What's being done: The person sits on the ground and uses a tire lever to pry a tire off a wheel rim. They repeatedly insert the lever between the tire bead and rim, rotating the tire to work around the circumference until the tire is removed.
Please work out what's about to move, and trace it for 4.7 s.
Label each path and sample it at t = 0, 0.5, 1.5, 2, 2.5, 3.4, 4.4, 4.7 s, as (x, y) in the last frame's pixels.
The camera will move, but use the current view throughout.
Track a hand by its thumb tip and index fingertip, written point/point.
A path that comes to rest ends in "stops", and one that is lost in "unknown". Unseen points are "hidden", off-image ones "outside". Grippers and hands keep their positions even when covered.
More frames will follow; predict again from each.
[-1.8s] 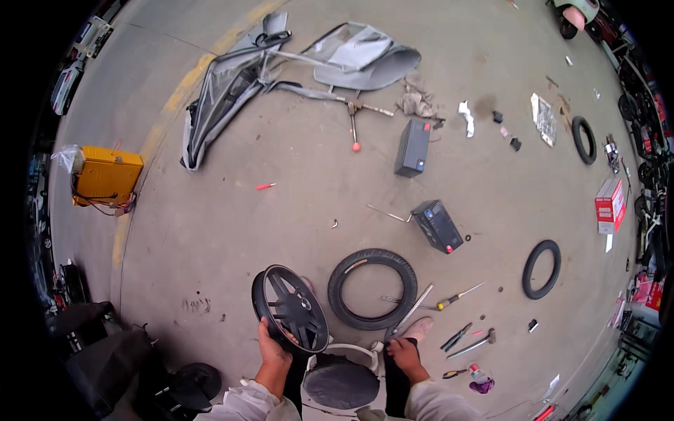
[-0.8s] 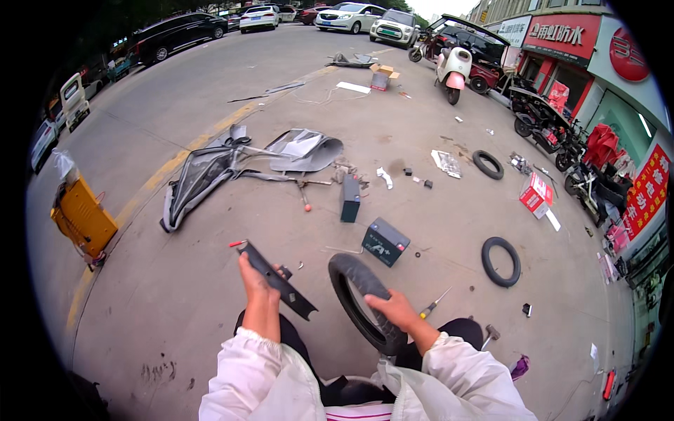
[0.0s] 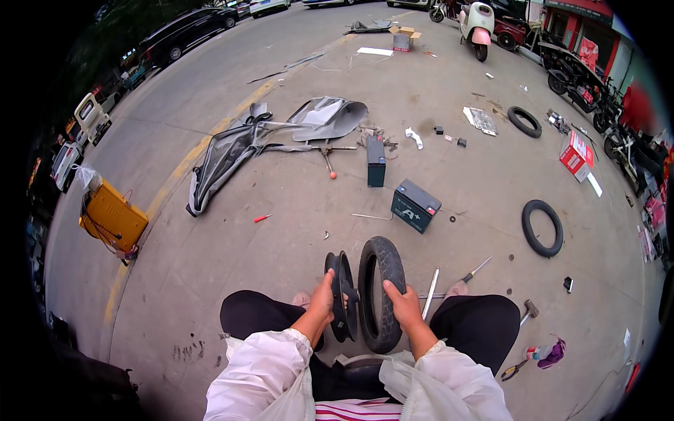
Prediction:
black spoked wheel rim: (341, 296) (356, 289) (347, 279) (354, 271) (365, 270) (375, 288) hidden hidden
black treaded tire: (381, 294) (382, 291) (360, 287) (367, 288) (373, 285) (353, 286) (383, 276) (383, 263)
left hand: (328, 267)/(344, 288) (350, 271)/(359, 285) (347, 286)/(344, 303) (358, 274)/(356, 291) (379, 297)/(353, 279) (361, 303)/(332, 267) (380, 297)/(364, 272) (372, 289)/(359, 266)
right hand: (387, 283)/(387, 287) (388, 280)/(387, 285) (358, 291)/(372, 293) (369, 280)/(377, 286) (385, 277)/(377, 282) (409, 283)/(392, 289) (417, 297)/(420, 300) (416, 277)/(420, 282)

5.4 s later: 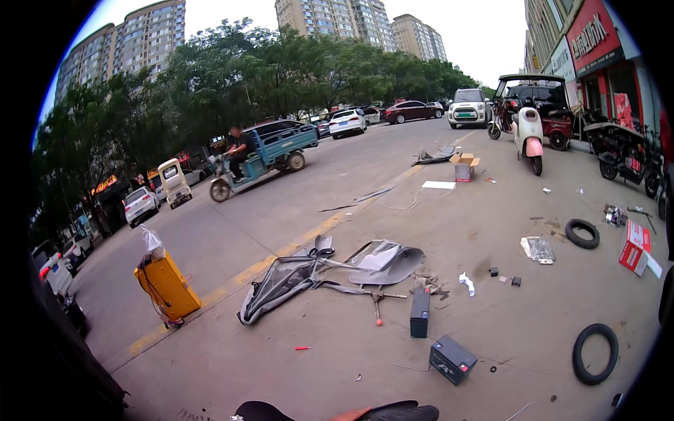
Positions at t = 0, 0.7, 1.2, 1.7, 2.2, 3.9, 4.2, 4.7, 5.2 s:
black treaded tire: (395, 413) outside outside outside outside outside outside outside outside
flat steel tire lever: outside outside outside outside outside outside (389, 419) outside outside
left hand: outside/(366, 409) (365, 417)/(373, 413) outside outside outside outside outside outside outside
right hand: (446, 415)/(448, 420) outside outside outside outside outside (385, 412)/outside outside (442, 420)/outside

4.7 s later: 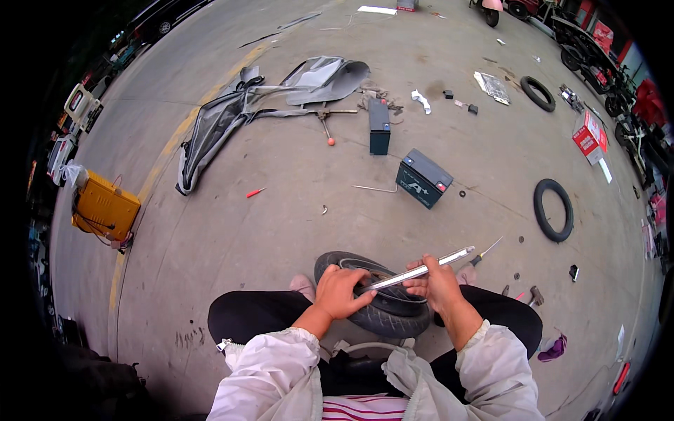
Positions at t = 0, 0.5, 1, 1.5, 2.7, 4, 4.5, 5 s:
black spoked wheel rim: (379, 282) (378, 282) (389, 280) (388, 276) (374, 273) (369, 260) (369, 252) (383, 245)
black treaded tire: (373, 297) (374, 295) (382, 293) (381, 291) (372, 290) (368, 282) (367, 271) (379, 262)
flat steel tire lever: (418, 270) (442, 274) (469, 286) (461, 298) (418, 261) (446, 276) (483, 284) (540, 300)
left hand: (372, 294)/(366, 279) (360, 281)/(355, 277) (381, 300)/(384, 291) (367, 289)/(377, 278) (366, 286)/(373, 274) (344, 259)/(338, 259) (338, 255)/(333, 240) (363, 278)/(363, 249)
right hand: (428, 254)/(410, 268) (462, 250)/(437, 269) (459, 280)/(449, 285) (453, 295)/(446, 298) (407, 248)/(404, 269) (481, 264)/(463, 272) (518, 264)/(493, 272) (575, 284)/(552, 288)

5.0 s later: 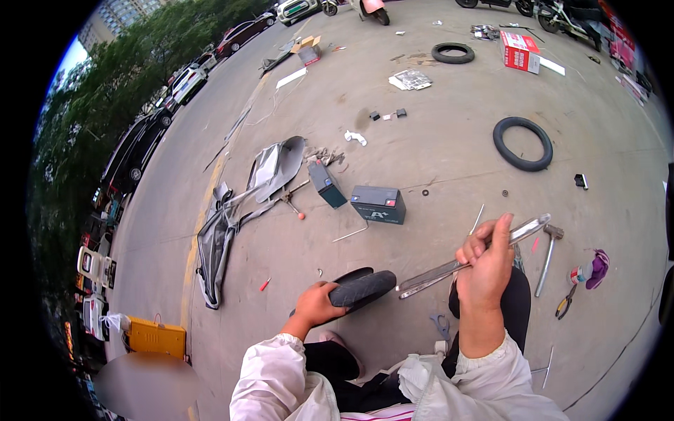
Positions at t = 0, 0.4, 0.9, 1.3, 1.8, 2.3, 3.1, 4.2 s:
black spoked wheel rim: (351, 277) (367, 286) (370, 300) (368, 310) (362, 311) (358, 319) (366, 317) (368, 317)
black treaded tire: (355, 292) (375, 303) (376, 317) (367, 325) (365, 326) (362, 328) (369, 329) (369, 330)
flat steel tire lever: (474, 256) (471, 255) (418, 278) (374, 297) (361, 326) (349, 301) (403, 284) (400, 292)
left hand: (345, 309)/(338, 287) (352, 330)/(346, 303) (357, 322)/(359, 310) (361, 334)/(362, 316) (367, 338)/(364, 318) (367, 338)/(356, 314) (375, 335)/(366, 323) (355, 324)/(354, 324)
right hand: (512, 215)/(483, 236) (517, 217)/(487, 236) (434, 245)/(418, 278) (367, 274)/(372, 302) (336, 320)/(353, 329) (332, 289)/(347, 313) (401, 237)/(394, 259) (410, 248)/(403, 276)

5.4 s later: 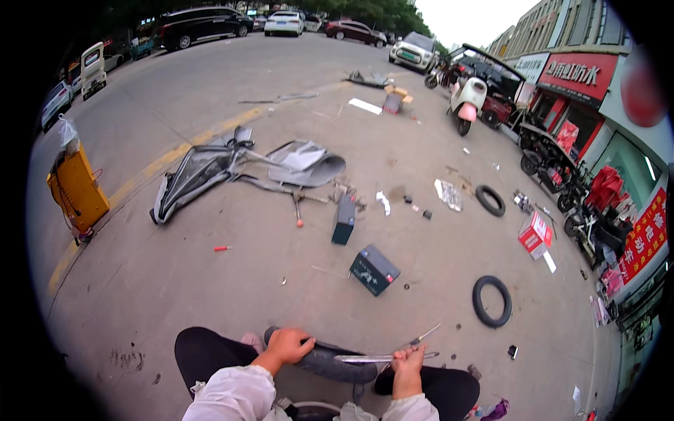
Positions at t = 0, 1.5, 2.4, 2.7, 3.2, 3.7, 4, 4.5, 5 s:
black spoked wheel rim: (332, 348) (323, 341) (322, 346) (322, 347) (319, 345) (323, 345) (318, 341) stops
black treaded tire: (326, 358) (321, 356) (318, 356) (317, 355) (315, 354) (317, 352) (312, 350) (315, 350) (306, 347)
flat steel tire lever: (386, 358) (396, 359) (366, 385) (354, 382) (372, 343) (369, 331) (359, 338) (360, 324) (349, 331)
left hand: (316, 342)/(313, 340) (318, 354)/(312, 353) (316, 359)/(318, 351) (320, 362)/(322, 353) (320, 359)/(320, 345) (320, 356)/(320, 342) (317, 353)/(318, 339) stops
right hand: (431, 344)/(417, 349) (408, 343)/(391, 360) (364, 379)/(358, 389) (354, 371)/(347, 383) (375, 324)/(364, 343) (381, 304)/(368, 321) (352, 326)/(342, 344) (370, 298)/(358, 313) (347, 314)/(335, 331)

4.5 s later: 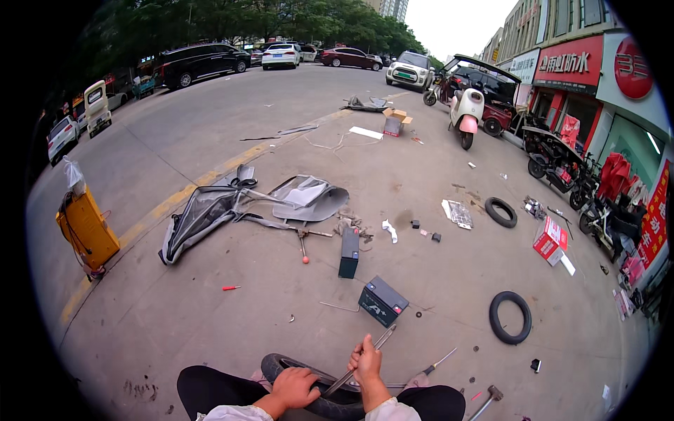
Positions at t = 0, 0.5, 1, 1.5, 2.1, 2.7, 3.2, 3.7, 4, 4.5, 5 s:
black spoked wheel rim: (321, 381) (317, 380) (317, 379) (319, 379) (320, 386) (315, 368) (338, 374) (341, 365) (350, 376) (343, 381) (343, 381)
black treaded tire: (316, 387) (307, 385) (308, 383) (309, 382) (305, 387) (303, 376) (321, 381) (340, 361) (341, 372) stops
flat steel tire lever: (360, 361) (345, 370) (354, 357) (361, 367) (374, 383) (429, 385) (450, 372) (477, 374) (482, 374) (477, 371) (482, 374)
left hand: (318, 390)/(318, 379) (318, 387)/(317, 378) (313, 386)/(312, 376) (317, 383)/(308, 381) (316, 380)/(304, 381) (301, 364)/(297, 360) (324, 396)/(332, 369) (315, 367)/(312, 329) (329, 396)/(310, 353) (334, 380)/(317, 362) (333, 377)/(316, 363)
right hand: (369, 334)/(358, 350) (341, 354)/(332, 370) (368, 330)/(355, 345) (376, 344)/(364, 354) (396, 362)/(389, 367) (481, 356)/(465, 369) (490, 342)/(471, 356) (509, 348)/(490, 361) (513, 350)/(496, 363) (501, 345)/(481, 359) (504, 348)/(486, 362)

